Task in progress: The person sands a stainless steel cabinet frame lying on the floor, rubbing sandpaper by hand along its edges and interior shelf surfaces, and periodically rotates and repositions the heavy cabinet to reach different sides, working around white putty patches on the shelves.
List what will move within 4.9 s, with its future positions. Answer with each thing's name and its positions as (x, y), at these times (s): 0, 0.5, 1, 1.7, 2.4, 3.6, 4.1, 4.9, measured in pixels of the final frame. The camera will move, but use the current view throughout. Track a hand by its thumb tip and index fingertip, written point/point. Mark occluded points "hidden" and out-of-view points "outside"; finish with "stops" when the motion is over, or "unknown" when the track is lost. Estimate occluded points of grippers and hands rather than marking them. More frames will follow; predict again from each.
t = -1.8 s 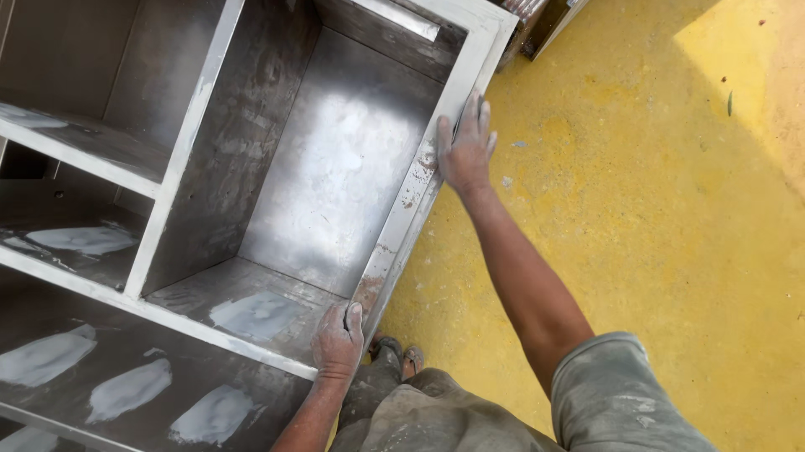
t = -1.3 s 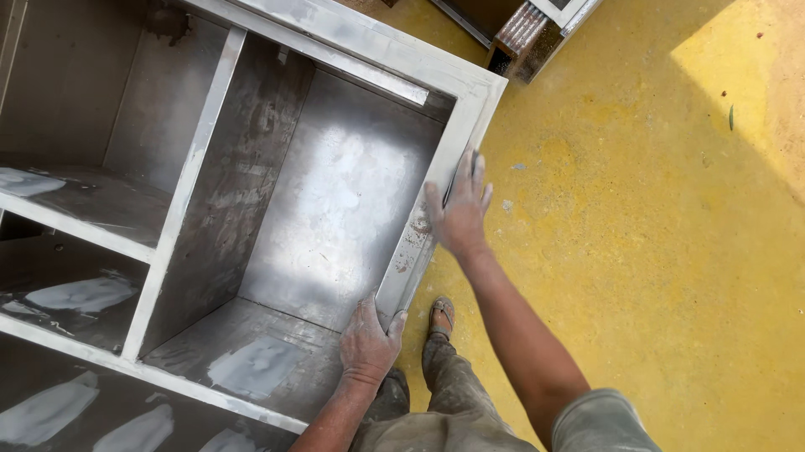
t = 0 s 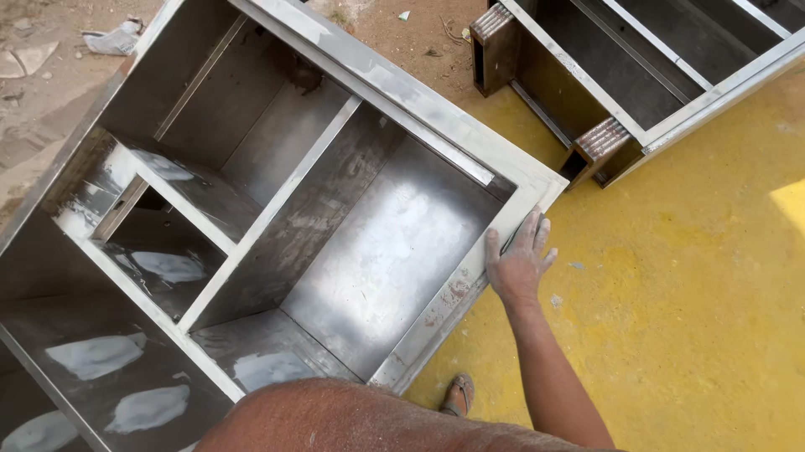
dark gray folded sandpaper: (517, 236) (537, 215) (547, 206) (435, 328) (426, 310) (435, 328) (524, 188) (388, 112)
right hand: (485, 228)/(538, 205) (496, 212)/(554, 192) (510, 211)/(557, 190) (431, 317)/(425, 277) (442, 319)/(430, 285) (444, 328)/(434, 294) (483, 252)/(477, 217) (413, 147)/(391, 134)

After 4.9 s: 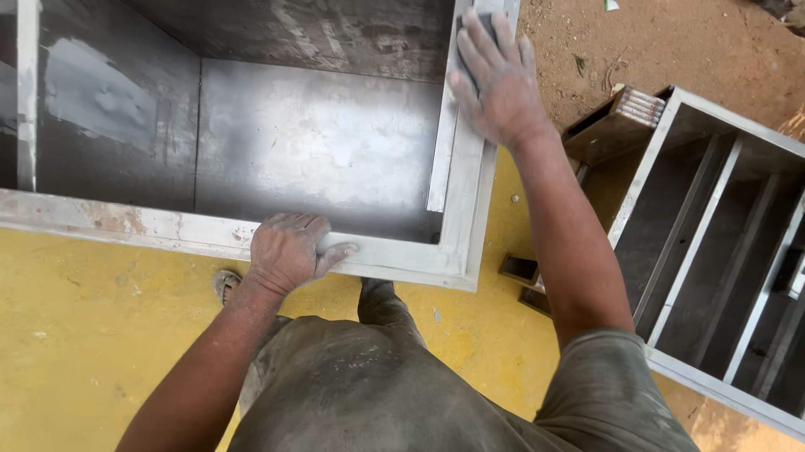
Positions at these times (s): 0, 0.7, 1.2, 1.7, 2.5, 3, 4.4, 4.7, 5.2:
dark gray folded sandpaper: (481, 41) (454, 97) (133, 281) outside (475, 12) (458, 112) (333, 219) (389, 218) (341, 210)
left hand: (357, 248)/(317, 236) (377, 205)/(363, 222) (376, 218)/(362, 235) (359, 221)/(349, 236) (346, 198)/(335, 220) (373, 209)/(361, 215) (392, 243)/(369, 204) (392, 233)/(363, 195) (380, 230)/(353, 195)
right hand: (454, 100)/(458, 64) (445, 174)/(424, 134) (471, 175)/(436, 143) (455, 81)/(429, 45) (452, 86)/(429, 42) (451, 174)/(430, 133) (391, 138)/(395, 101) (390, 129)/(392, 100) (394, 118)/(390, 96)

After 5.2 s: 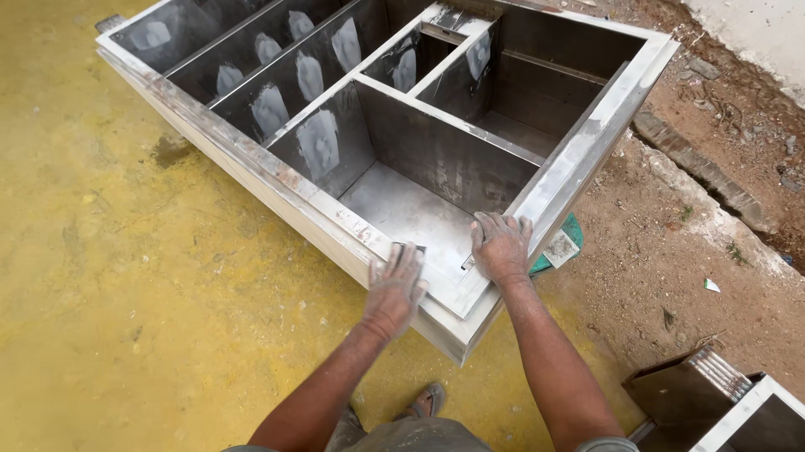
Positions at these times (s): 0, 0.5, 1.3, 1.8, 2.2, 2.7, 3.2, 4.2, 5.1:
dark gray folded sandpaper: (407, 257) (465, 307) (532, 261) (466, 335) (512, 281) (542, 235) (466, 307) (508, 249) (435, 277)
left hand: (425, 287)/(421, 255) (464, 338)/(474, 303) (486, 294)/(518, 288) (454, 305)/(489, 306) (470, 278)/(500, 289) (512, 264)/(540, 260) (493, 264)/(529, 260) (528, 246)/(526, 232) (428, 287)/(439, 280)
right hand: (475, 224)/(480, 213) (526, 219)/(517, 197) (520, 361)/(515, 339) (512, 378)/(509, 347) (509, 411)/(519, 381) (507, 399)/(518, 385) (512, 391)/(519, 378) (524, 386)/(523, 378) (457, 340)/(486, 323)

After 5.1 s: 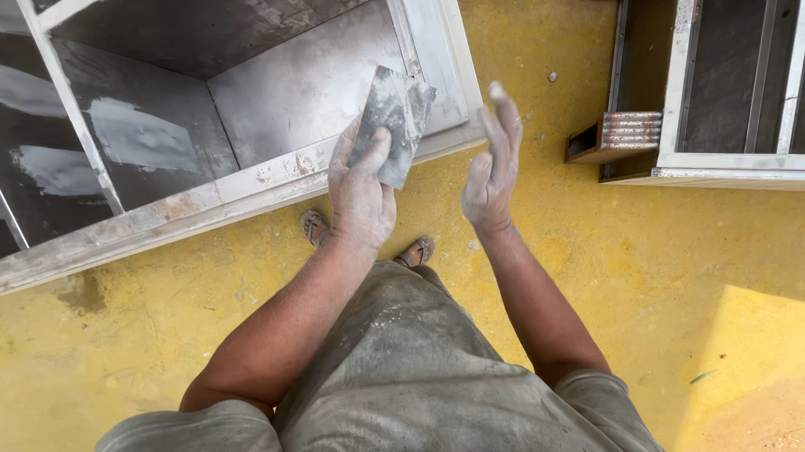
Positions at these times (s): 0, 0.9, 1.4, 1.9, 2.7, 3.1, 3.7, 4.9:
dark gray folded sandpaper: (392, 123) (479, 99) (476, 76) (485, 105) (479, 93) (478, 95) (471, 57) (410, 181)
left hand: (399, 140)/(398, 120) (416, 153)/(399, 115) (412, 160)/(386, 127) (419, 167)/(391, 137) (445, 133)/(435, 131) (457, 138)/(442, 133) (442, 136)/(431, 122) (411, 149)/(427, 131)
right hand: (476, 149)/(479, 103) (487, 129)/(495, 77) (459, 90)/(469, 52) (480, 107)/(485, 68) (465, 110)/(481, 67) (459, 113)/(477, 73) (461, 89)/(475, 50) (394, 174)/(447, 162)

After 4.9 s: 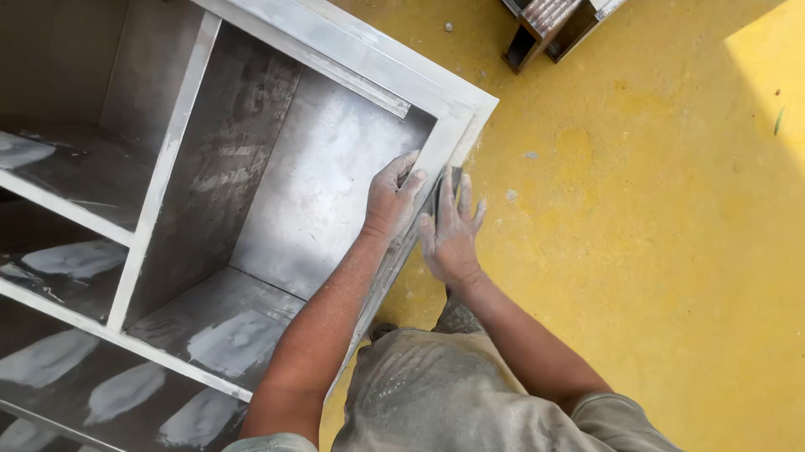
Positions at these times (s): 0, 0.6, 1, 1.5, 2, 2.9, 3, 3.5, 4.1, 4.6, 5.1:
dark gray folded sandpaper: (449, 188) (461, 161) (480, 132) (495, 113) (453, 195) (444, 152) (410, 223) (409, 204) (390, 229) (376, 249) (424, 138)
left hand: (428, 166)/(423, 144) (383, 175)/(420, 171) (366, 208)/(389, 187) (392, 241)/(390, 195) (395, 249)/(388, 199) (380, 279)/(359, 252) (378, 282)/(356, 257) (344, 272)/(341, 285) (330, 257)/(338, 280) (324, 256)/(332, 278) (331, 259)/(338, 279)
right hand: (433, 194)/(462, 150) (415, 170)/(467, 136) (415, 155)/(482, 122) (450, 141)/(490, 98) (441, 162)/(483, 124) (428, 179)/(434, 176) (424, 201)/(433, 197) (425, 226)/(395, 211) (407, 205)/(382, 173) (389, 237)/(365, 207) (436, 179)/(411, 151)

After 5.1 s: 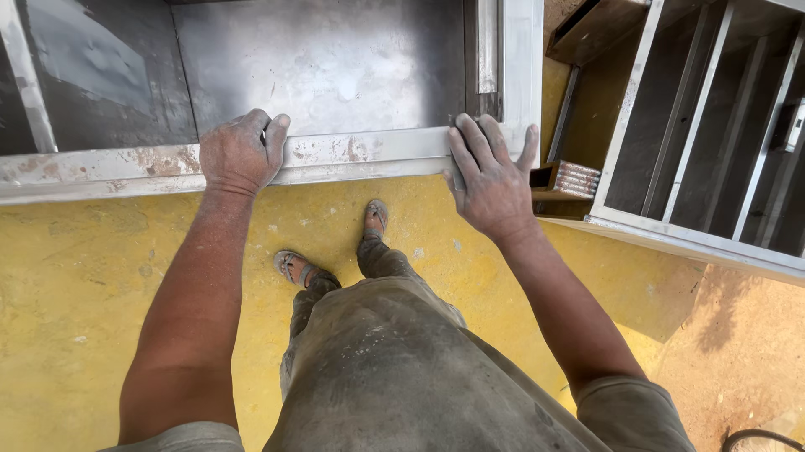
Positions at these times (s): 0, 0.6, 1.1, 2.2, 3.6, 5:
dark gray folded sandpaper: (465, 136) outside outside outside outside outside
left hand: (290, 116)/(271, 137) (476, 126)/(462, 132) (481, 103)/(467, 120) (427, 160)/(429, 171) outside (500, 96)/(490, 140)
right hand: (436, 169)/(445, 133) (479, 0)/outside (492, 27)/outside outside outside outside/(409, 2)

